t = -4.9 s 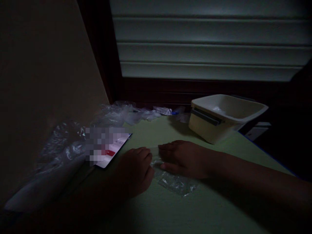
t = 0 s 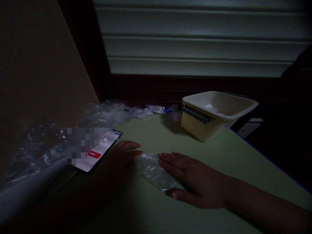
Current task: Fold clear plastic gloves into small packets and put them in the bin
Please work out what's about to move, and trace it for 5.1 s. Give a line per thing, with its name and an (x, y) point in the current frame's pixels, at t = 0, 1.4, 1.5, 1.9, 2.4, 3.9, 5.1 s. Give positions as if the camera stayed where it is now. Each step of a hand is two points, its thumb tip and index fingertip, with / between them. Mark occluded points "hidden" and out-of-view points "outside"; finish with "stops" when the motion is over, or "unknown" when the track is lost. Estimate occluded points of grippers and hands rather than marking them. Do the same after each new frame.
clear plastic glove: (158, 170) (157, 171) (157, 171) (161, 168) (164, 167) (164, 172) (163, 168)
left hand: (131, 157)/(142, 154) (135, 182)/(151, 169) (135, 181)/(150, 170) (133, 172)/(141, 170) (139, 166)/(144, 157) (143, 168)/(144, 149) (146, 163)/(141, 168)
right hand: (171, 198)/(158, 163) (157, 203)/(152, 161) (165, 200)/(159, 160) (183, 185)/(175, 154) (179, 160)/(174, 149) (183, 167)/(186, 166) (179, 165)/(179, 163)

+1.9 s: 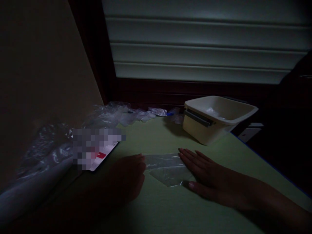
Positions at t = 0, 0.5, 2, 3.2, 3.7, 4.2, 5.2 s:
left hand: (138, 172)/(146, 170) (144, 166)/(149, 158) (147, 169)/(149, 150) (150, 164)/(146, 168) unknown
right hand: (186, 186)/(178, 156) (182, 161)/(177, 151) (186, 168)/(189, 167) (182, 166)/(182, 164) (183, 170)/(182, 167) (185, 168)/(183, 168) (194, 170)/(184, 168)

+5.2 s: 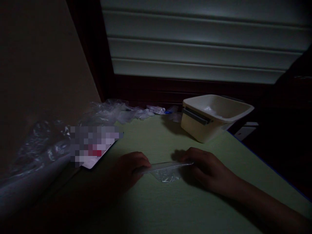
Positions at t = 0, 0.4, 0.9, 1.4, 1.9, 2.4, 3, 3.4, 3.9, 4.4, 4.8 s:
clear plastic glove: (164, 170) (164, 171) (163, 174) (158, 178) (159, 177) (163, 172) (165, 167) (165, 168) (167, 166) (162, 166) (163, 171)
left hand: (145, 168)/(150, 171) (138, 172)/(151, 177) (140, 175)/(153, 179) (147, 174)/(155, 178) (140, 190)/(160, 181) (155, 189)/(161, 177) (156, 207)/(166, 172) (155, 208)/(164, 174) (152, 204)/(164, 175) (157, 205)/(162, 181) (155, 186)/(164, 188)
right hand: (191, 167)/(181, 166) (183, 174)/(173, 160) (180, 175)/(167, 161) (175, 233)/(160, 178) (176, 229)/(160, 175) (173, 199)/(163, 165) (170, 209)/(160, 168) (173, 196)/(168, 162) (176, 176)/(177, 152) (173, 191)/(161, 176) (176, 180)/(163, 176)

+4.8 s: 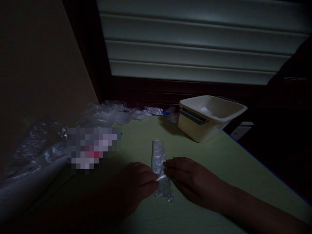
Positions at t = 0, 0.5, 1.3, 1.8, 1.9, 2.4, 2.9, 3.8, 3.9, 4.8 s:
left hand: (153, 185)/(161, 187) (149, 175)/(154, 182) (144, 174)/(153, 182) (148, 177)/(155, 182) (149, 178)/(154, 182) (150, 180)/(151, 187) (152, 179)/(151, 187) (150, 178)/(146, 185) (150, 179)/(146, 185) (150, 181)/(154, 183)
right hand: (173, 179)/(161, 175) (172, 182)/(163, 179) (170, 188)/(164, 186) (173, 176)/(171, 186) (172, 180)/(168, 185) (166, 207)/(163, 188) (168, 182)/(170, 188) (166, 191)/(156, 184) (165, 192)/(158, 187) (167, 193)/(159, 186)

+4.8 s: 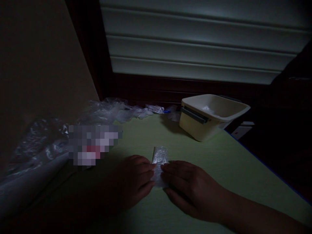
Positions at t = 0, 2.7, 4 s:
clear plastic glove: (159, 167) (154, 175) (156, 174)
right hand: (168, 192)/(160, 185) (170, 182)/(165, 184) (167, 191)/(157, 183)

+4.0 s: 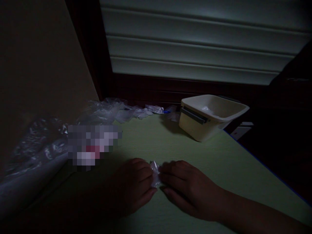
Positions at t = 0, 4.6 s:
clear plastic glove: (156, 174) (178, 159)
left hand: (154, 184)/(154, 186) (157, 174)/(155, 184)
right hand: (166, 191)/(157, 183) (184, 154)/(182, 159)

